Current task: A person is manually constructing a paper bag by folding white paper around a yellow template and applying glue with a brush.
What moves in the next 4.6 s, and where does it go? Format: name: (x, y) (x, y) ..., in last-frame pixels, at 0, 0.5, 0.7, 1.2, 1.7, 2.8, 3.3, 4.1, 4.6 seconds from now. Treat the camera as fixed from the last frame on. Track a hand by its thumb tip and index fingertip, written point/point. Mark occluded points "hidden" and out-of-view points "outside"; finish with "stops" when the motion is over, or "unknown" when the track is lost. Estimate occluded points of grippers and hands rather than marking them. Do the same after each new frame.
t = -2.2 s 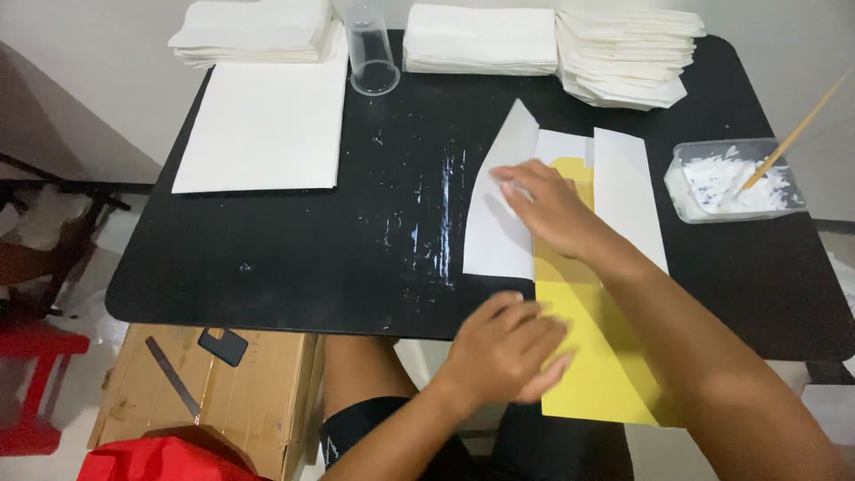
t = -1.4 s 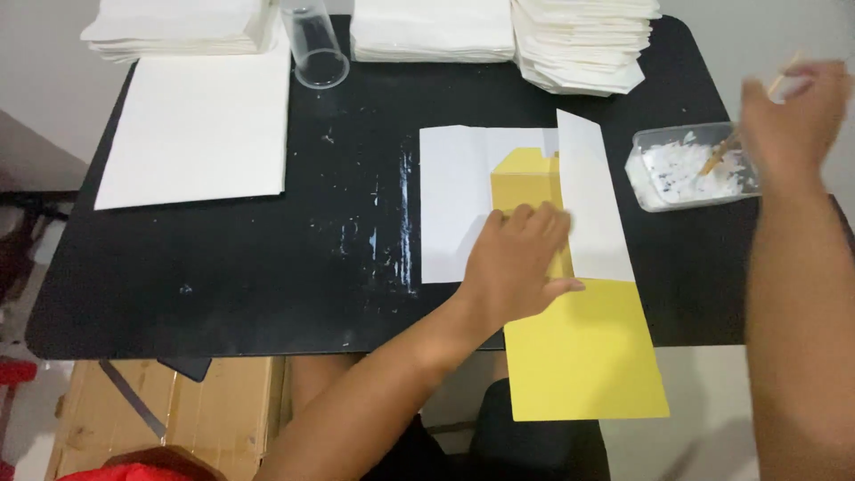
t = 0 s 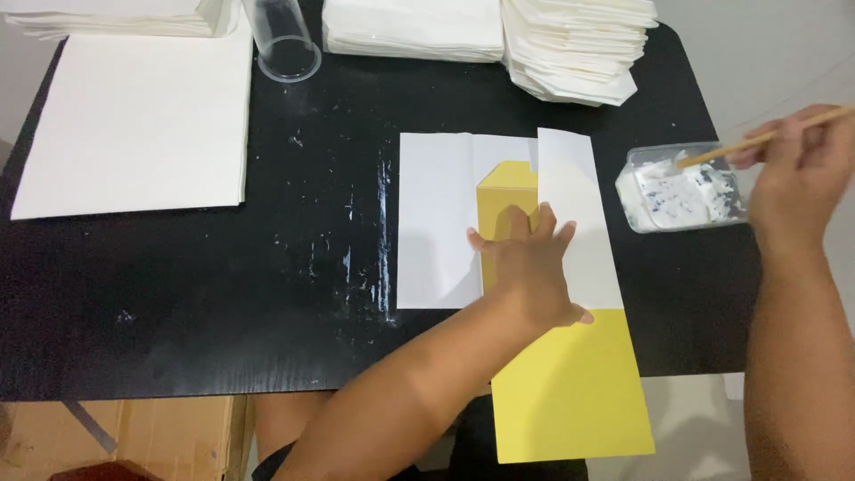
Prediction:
wooden glue brush: (759, 139) (639, 144) (518, 136) (430, 151) (453, 133) (459, 125) (451, 134) (447, 119) (457, 93)
left hand: (588, 326)/(572, 228) (594, 321)/(573, 233) (593, 321)/(568, 225) (587, 310)/(556, 226) (599, 310)/(566, 231) (591, 301)/(558, 218) (585, 279)/(557, 218) (593, 319)/(563, 233) (591, 331)/(565, 222)
right hand: (799, 119)/(798, 123) (695, 119)/(676, 127) (519, 135)/(533, 125) (441, 174)/(443, 158) (455, 157)/(462, 145) (463, 143)/(468, 124) (459, 147)/(461, 133) (456, 133)/(460, 121) (462, 103)/(472, 95)

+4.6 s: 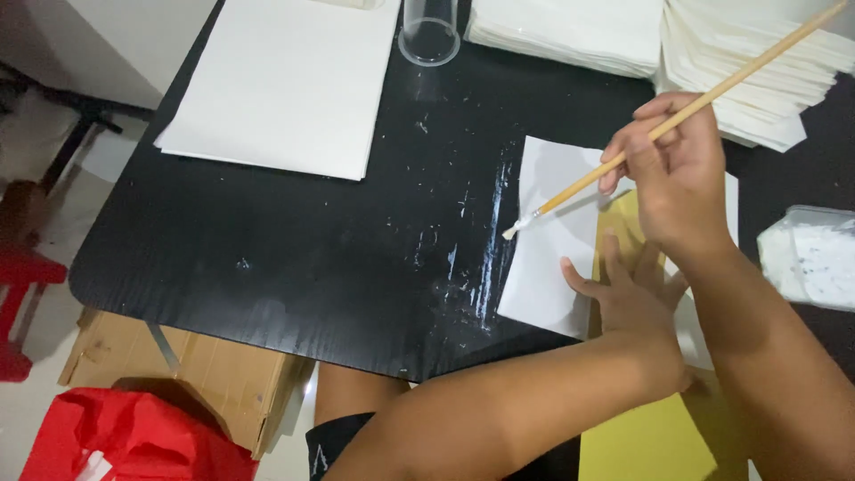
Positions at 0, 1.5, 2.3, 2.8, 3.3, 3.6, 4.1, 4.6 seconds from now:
wooden glue brush: (675, 122) (653, 121) (636, 113) (730, 119) outside outside outside outside
left hand: (697, 393)/(688, 267) (689, 391)/(690, 267) (688, 394)/(689, 265) (704, 401)/(693, 272) (717, 397)/(695, 265) stops
right hand: (632, 125)/(645, 117) (633, 125)/(636, 114) (614, 115)/(621, 108) (744, 101)/(743, 112) outside outside outside outside

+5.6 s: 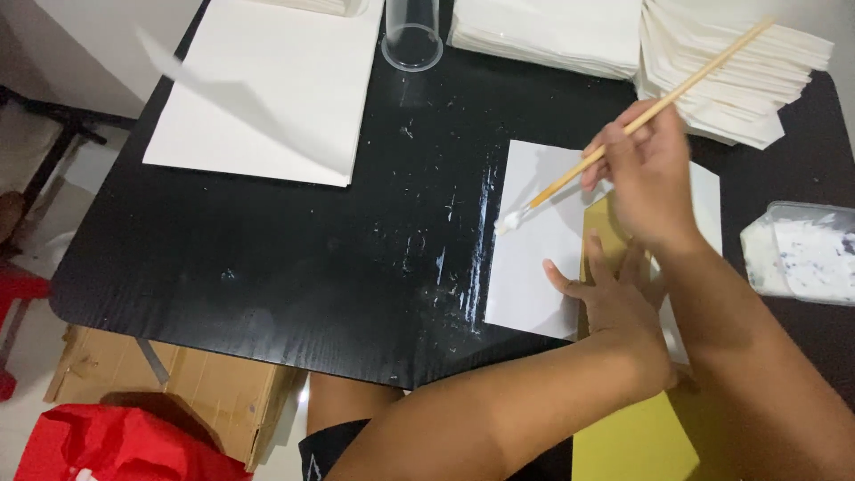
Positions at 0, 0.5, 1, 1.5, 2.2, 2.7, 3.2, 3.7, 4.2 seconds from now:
wooden glue brush: (633, 127) (677, 96) (644, 104) (651, 91) (641, 105) (672, 66) (667, 64) (588, 164) (594, 150)
right hand: (610, 125)/(619, 125) (641, 95)/(655, 99) (613, 112)/(622, 112) (624, 95)/(636, 94) (615, 103)/(631, 104) (636, 66)/(648, 68) (626, 70)/(637, 68) (564, 180)/(571, 176) (568, 156)/(576, 159)

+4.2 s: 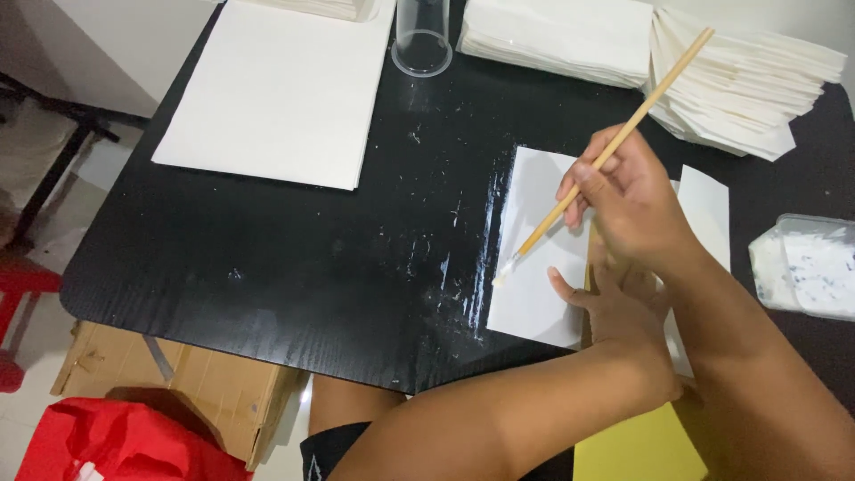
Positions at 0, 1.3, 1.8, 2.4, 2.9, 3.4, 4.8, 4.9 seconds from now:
wooden glue brush: (604, 156) outside stops
left hand: (691, 401)/(677, 278) (711, 408)/(686, 273) (717, 412)/(682, 274) (678, 320)/(646, 249) (584, 182)/(580, 151) (563, 170)/(565, 151) (595, 173)/(602, 130) (607, 173)/(611, 125)
right hand: (578, 162)/(585, 165) outside (829, 239)/(809, 215) (657, 239)/(664, 205) (649, 244)/(657, 205) (653, 245)/(660, 206) (654, 247)/(667, 203) (652, 247)/(666, 202)

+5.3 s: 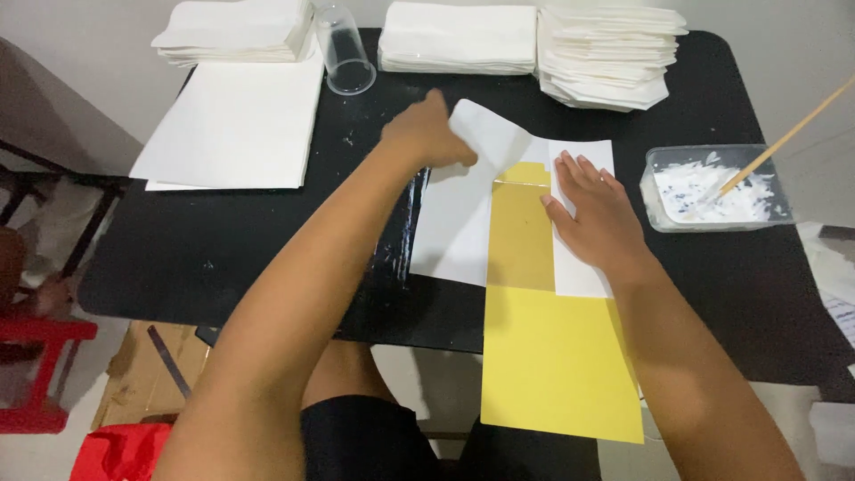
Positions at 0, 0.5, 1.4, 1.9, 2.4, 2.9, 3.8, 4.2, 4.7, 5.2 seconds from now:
white paper sheet: (477, 214) (478, 213) (485, 209) (555, 213) (557, 215) (557, 217) (560, 221) (567, 224) (555, 216) (519, 223)
yellow template: (550, 295) (550, 295) (550, 295) (550, 295) (550, 295) (550, 295) (550, 295) (550, 295) (560, 314) (520, 324)
left hand: (467, 165)/(437, 115) (459, 280)/(390, 207) (476, 263)/(420, 209) (534, 272)/(534, 215) (533, 265)/(531, 215) (562, 298)/(567, 248) (562, 206)/(567, 179) (580, 198)/(572, 158) (532, 441)/(573, 352) (529, 469)/(531, 361)
right hand: (546, 196)/(556, 164) (545, 195)/(558, 165) (565, 185)/(562, 164) (599, 191)/(591, 155) (577, 180)/(583, 151) (579, 179)/(583, 155) (592, 177)/(584, 153) (596, 174)/(588, 150) (602, 165)/(591, 146) (511, 229)/(509, 186)

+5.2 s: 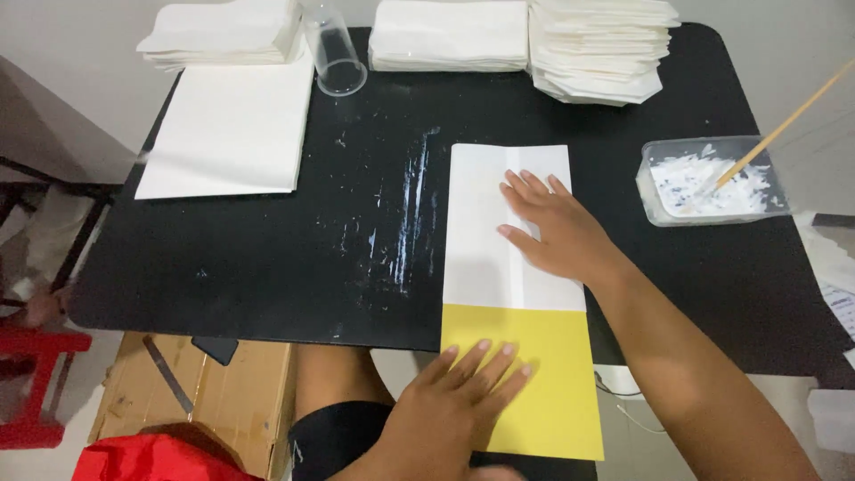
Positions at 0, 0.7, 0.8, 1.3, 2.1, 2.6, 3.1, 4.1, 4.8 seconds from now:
white paper sheet: (512, 220) (517, 228) (517, 228) (517, 228) (512, 224) (508, 200) (520, 199) (517, 209) (516, 212)
yellow template: (514, 323) (518, 323) (518, 323) (518, 323) (503, 326) (506, 306) (515, 290) stops
left hand: (528, 469)/(527, 359) (528, 197)/(521, 156) (534, 229)/(526, 183) (533, 376)/(525, 335) (471, 191)/(431, 154) (454, 155)/(430, 138) (473, 176)/(469, 152) (482, 169)/(488, 154) (484, 192)/(501, 178)
right hand: (504, 227)/(501, 184) (536, 189)/(538, 154) (537, 187)/(538, 155) (540, 192)/(540, 158) (552, 177)/(576, 150) (553, 150)/(573, 135) (551, 168)/(562, 154) (546, 168)/(546, 157) (542, 185)/(522, 169)

